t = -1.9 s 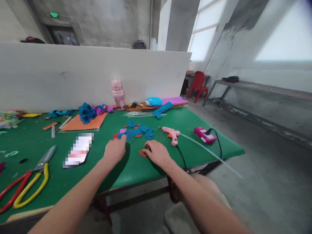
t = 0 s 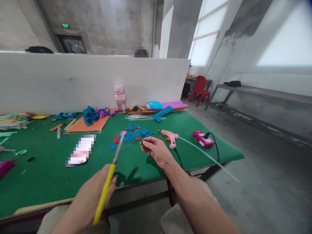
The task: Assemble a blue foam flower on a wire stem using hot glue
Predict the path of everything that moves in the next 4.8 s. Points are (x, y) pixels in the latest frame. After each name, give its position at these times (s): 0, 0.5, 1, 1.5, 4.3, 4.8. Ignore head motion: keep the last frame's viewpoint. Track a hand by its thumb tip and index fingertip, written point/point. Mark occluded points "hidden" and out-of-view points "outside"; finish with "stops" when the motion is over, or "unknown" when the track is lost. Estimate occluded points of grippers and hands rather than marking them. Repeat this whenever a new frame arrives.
scissors with red and yellow handles: (112, 169) (132, 161) (132, 161) (132, 162) hidden hidden
small brown foam piece: (145, 145) (145, 145) (145, 146) (145, 146) (152, 141) (150, 142)
left hand: (113, 179)/(114, 173) (128, 172)/(129, 164) (129, 171)/(128, 167) (129, 171)/(128, 168) unknown
right hand: (143, 142)/(144, 142) (145, 142)/(143, 142) (144, 143)/(143, 142) (145, 144)/(143, 143) (151, 136)/(152, 138) (150, 138)/(150, 139)

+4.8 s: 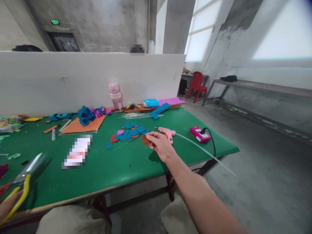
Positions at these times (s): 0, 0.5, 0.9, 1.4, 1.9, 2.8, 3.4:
small brown foam piece: (146, 140) (142, 143) (138, 152) (137, 153) (137, 153) (136, 147) (135, 145)
thin wire stem with brown tip: (122, 146) (122, 146) (126, 143) (114, 141) (126, 141) (128, 148) (125, 148)
right hand: (146, 136)/(146, 137) (143, 139)/(142, 140) (140, 150)/(139, 149) (143, 149)/(142, 151) (141, 153)/(141, 154) (141, 146)/(140, 147) (138, 143)/(140, 145)

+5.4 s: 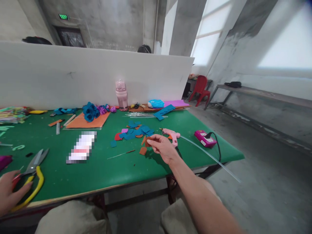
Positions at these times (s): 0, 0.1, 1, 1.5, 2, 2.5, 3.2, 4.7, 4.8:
scissors with red and yellow handles: (28, 173) (28, 173) (90, 179) (127, 183) (129, 183) (129, 183) (129, 182) (132, 184) (132, 186)

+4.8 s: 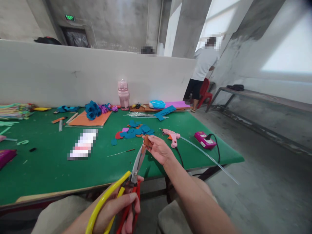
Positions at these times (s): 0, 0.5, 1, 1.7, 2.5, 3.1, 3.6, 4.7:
scissors with red and yellow handles: (132, 182) (132, 177) (130, 174) (130, 174) (130, 175) (84, 155) (44, 161) (46, 154)
small brown foam piece: (146, 140) (146, 143) (142, 146) (144, 144) (144, 144) (145, 146) (142, 146) (139, 138)
left hand: (137, 190)/(144, 184) (139, 184)/(144, 180) (138, 180)/(142, 192) (138, 179)/(141, 194) (137, 180)/(143, 179) (95, 160)/(90, 150) (45, 162)/(42, 166) (122, 150)/(124, 154)
right hand: (149, 137)/(148, 138) (147, 139)/(147, 140) (144, 142)/(145, 142) (144, 142)/(145, 142) (144, 143)/(146, 143) (145, 143)/(147, 144) (143, 143)/(145, 144) (147, 139)/(144, 137)

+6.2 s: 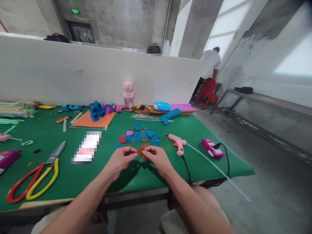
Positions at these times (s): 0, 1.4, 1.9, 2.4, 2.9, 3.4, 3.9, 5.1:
small brown foam piece: (141, 152) (142, 156) (141, 159) (142, 157) (139, 159) (139, 157) (138, 160) (149, 147)
thin wire stem with brown tip: (130, 153) (130, 155) (130, 156) (130, 154) (128, 153) (130, 153) (130, 155) (124, 158)
right hand: (143, 152)/(143, 153) (142, 153)/(140, 157) (143, 152)/(142, 155) (143, 151)/(142, 154) (140, 156)/(138, 152) (141, 158)/(140, 153) (142, 159)/(141, 149) (151, 149)/(150, 147)

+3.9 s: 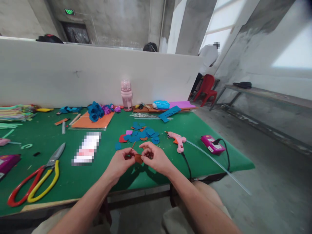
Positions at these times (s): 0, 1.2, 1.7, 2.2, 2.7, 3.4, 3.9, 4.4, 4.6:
scissors with red and yellow handles: (49, 166) hidden hidden (112, 183) (127, 194) (131, 188) stops
small brown foam piece: (138, 159) (150, 145) (152, 147) (148, 147) (147, 149) stops
right hand: (142, 157)/(140, 148) (150, 147)/(149, 146) (149, 149)/(150, 147) (147, 151)/(146, 147) (149, 146)/(148, 149) (147, 147)/(148, 149) (148, 145)/(147, 149) (148, 146)/(147, 151) (147, 146)/(147, 152)

